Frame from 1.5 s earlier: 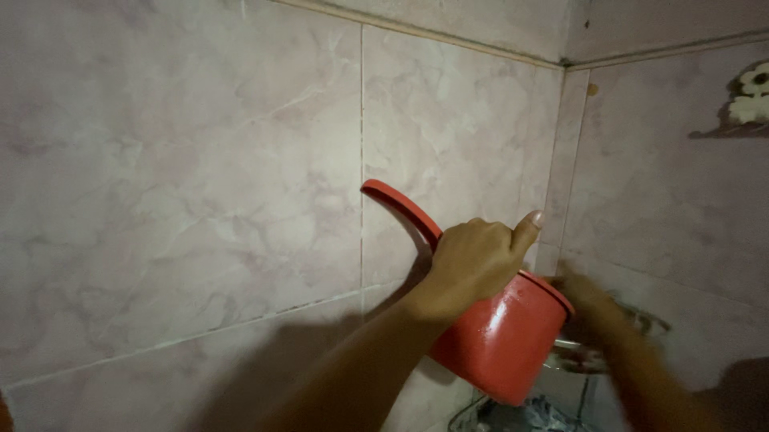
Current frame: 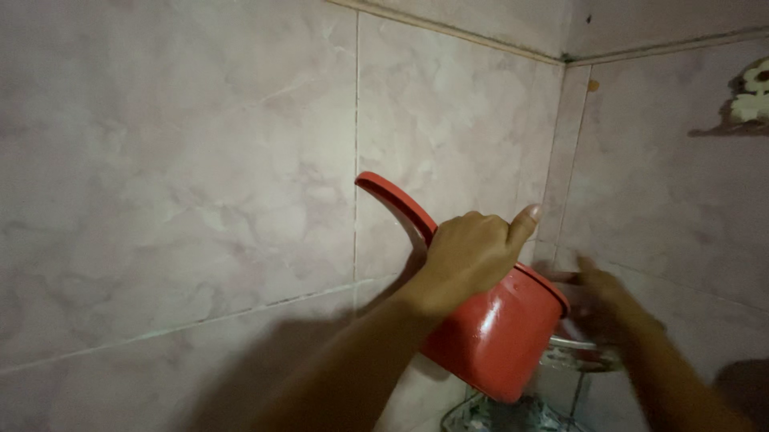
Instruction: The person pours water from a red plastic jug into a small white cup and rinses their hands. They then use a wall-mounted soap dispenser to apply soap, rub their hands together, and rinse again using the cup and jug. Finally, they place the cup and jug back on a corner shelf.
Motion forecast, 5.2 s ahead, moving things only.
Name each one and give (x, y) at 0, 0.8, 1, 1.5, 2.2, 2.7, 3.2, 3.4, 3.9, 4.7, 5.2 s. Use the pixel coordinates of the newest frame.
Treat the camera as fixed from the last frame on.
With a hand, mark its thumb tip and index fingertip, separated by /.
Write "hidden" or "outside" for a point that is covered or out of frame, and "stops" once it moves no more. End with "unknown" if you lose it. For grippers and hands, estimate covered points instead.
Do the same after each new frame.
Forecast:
white scrub brush with pink bristles: (572, 328) (574, 324) (559, 325) (582, 320) (564, 331) (566, 310) (551, 338) (570, 312) (556, 343) (573, 321) (562, 342)
left hand: (535, 210)/(491, 264) (531, 211)/(488, 264) (530, 210)/(485, 266) (533, 211)/(489, 267) (535, 210)/(488, 268) (534, 216)/(489, 265) (535, 223)/(485, 271) (536, 225)/(485, 272) stops
right hand: (562, 254)/(527, 284) (562, 249)/(528, 284) (551, 251)/(518, 284) (571, 256)/(543, 289) (540, 252)/(512, 286) (545, 252)/(524, 283) (540, 250)/(515, 281) (549, 246)/(521, 275) (544, 268)/(532, 270) (558, 259)/(528, 283) (553, 252)/(520, 285)

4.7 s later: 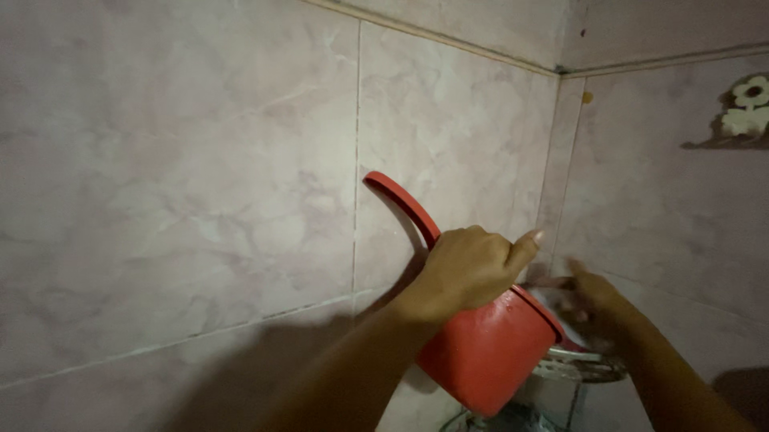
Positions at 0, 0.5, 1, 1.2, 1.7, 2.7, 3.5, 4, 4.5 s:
white scrub brush with pink bristles: (570, 330) (560, 352) (569, 330) (559, 348) (573, 336) (568, 331) (564, 341) (567, 337) (566, 345)
right hand: (554, 269)/(524, 293) (549, 262)/(516, 295) (558, 266)/(526, 294) (542, 266)/(517, 301) (547, 264)/(522, 295) (554, 262)/(524, 292) (548, 274)/(526, 275) (556, 266)/(524, 292) (542, 265)/(516, 295)

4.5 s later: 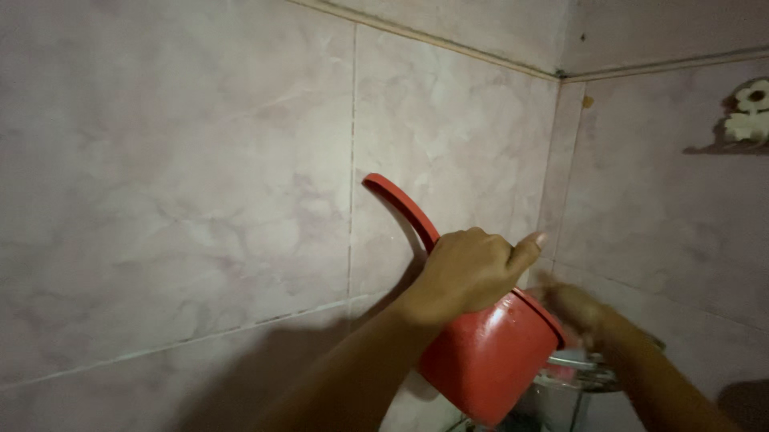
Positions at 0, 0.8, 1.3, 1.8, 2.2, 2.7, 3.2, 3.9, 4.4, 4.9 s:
white scrub brush with pink bristles: (567, 352) (575, 338) (555, 360) (575, 337) (568, 354) (574, 340) (572, 351) (563, 355) (574, 337) (569, 346)
right hand: (542, 270)/(516, 300) (558, 259)/(529, 289) (542, 268)/(519, 302) (557, 263)/(532, 294) (552, 264)/(530, 297) (549, 267)/(526, 299) (549, 274)/(534, 288) (539, 285)/(525, 290) (528, 288)/(513, 295) (551, 263)/(535, 281)

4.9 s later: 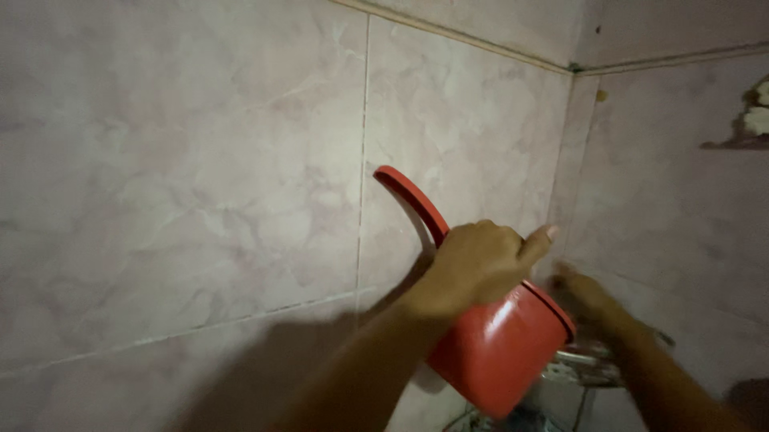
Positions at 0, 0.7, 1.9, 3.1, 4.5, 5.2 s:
red plastic water dipper: (496, 337) (495, 333) (466, 333) (492, 332) (495, 338) (504, 333)
white scrub brush with pink bristles: (577, 342) (584, 253) (556, 278) (568, 326) (555, 321) (567, 335)
left hand: (551, 232)/(499, 281) (543, 220)/(504, 270) (529, 226)/(489, 286) (542, 228)/(486, 279) (543, 235)/(489, 285) (553, 227)/(498, 281)
right hand: (559, 260)/(542, 278) (630, 191)/(565, 219) (564, 228)/(548, 242) (554, 310)/(553, 285) (545, 277)/(530, 285) (559, 268)/(524, 297)

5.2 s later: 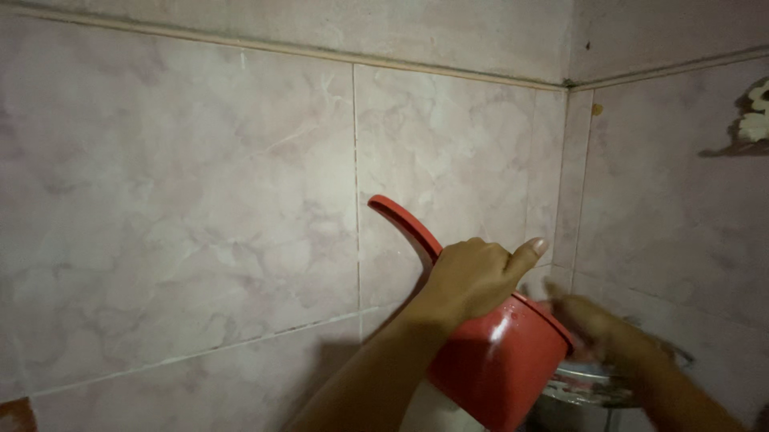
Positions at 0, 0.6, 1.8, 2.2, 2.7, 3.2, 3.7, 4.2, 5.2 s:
red plastic water dipper: (496, 353) (483, 342) (487, 336) (493, 338) (475, 339) (477, 337) (477, 343) (473, 346) (483, 336)
white scrub brush with pink bristles: (577, 349) (550, 362) (574, 351) (580, 361) (588, 360) (578, 371) (590, 366) (580, 367) (590, 354)
left hand: (539, 244)/(491, 300) (534, 246)/(483, 292) (545, 237)/(491, 280) (553, 242)/(501, 285) (540, 247)/(510, 294) (545, 245)/(496, 289) (545, 248)/(503, 296) (541, 249)/(486, 293) (554, 246)/(499, 288)
right hand: (565, 280)/(532, 310) (541, 276)/(512, 308) (562, 268)/(529, 298) (563, 280)/(537, 285) (551, 280)/(537, 290) (552, 284)/(538, 298) (555, 285)/(539, 302) (542, 289)/(525, 308) (558, 282)/(539, 305)

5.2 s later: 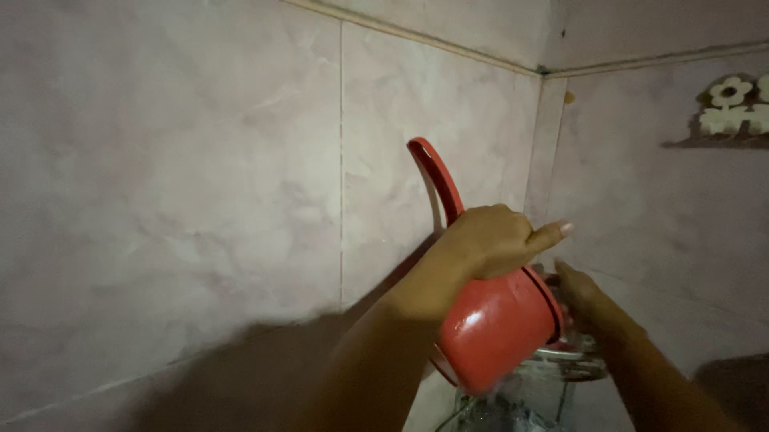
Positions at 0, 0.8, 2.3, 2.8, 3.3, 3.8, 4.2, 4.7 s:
red plastic water dipper: (493, 318) (483, 321) (492, 320) (492, 340) (551, 425) outside outside outside
white scrub brush with pink bristles: (567, 328) (555, 272) (565, 323) (578, 293) (664, 403) outside outside outside
left hand: (568, 228)/(504, 270) (557, 222)/(502, 270) (562, 223)/(498, 266) (542, 239)/(492, 283) (603, 317)/(555, 344) (550, 376)/(503, 407) (533, 413)/outside outside
right hand: (539, 263)/(519, 284) (611, 211)/(547, 233) (565, 259)/(522, 286) (608, 229)/(540, 266) (660, 308)/(599, 338) (620, 365)/(575, 390) (636, 387)/(568, 396) (638, 415)/(588, 406)

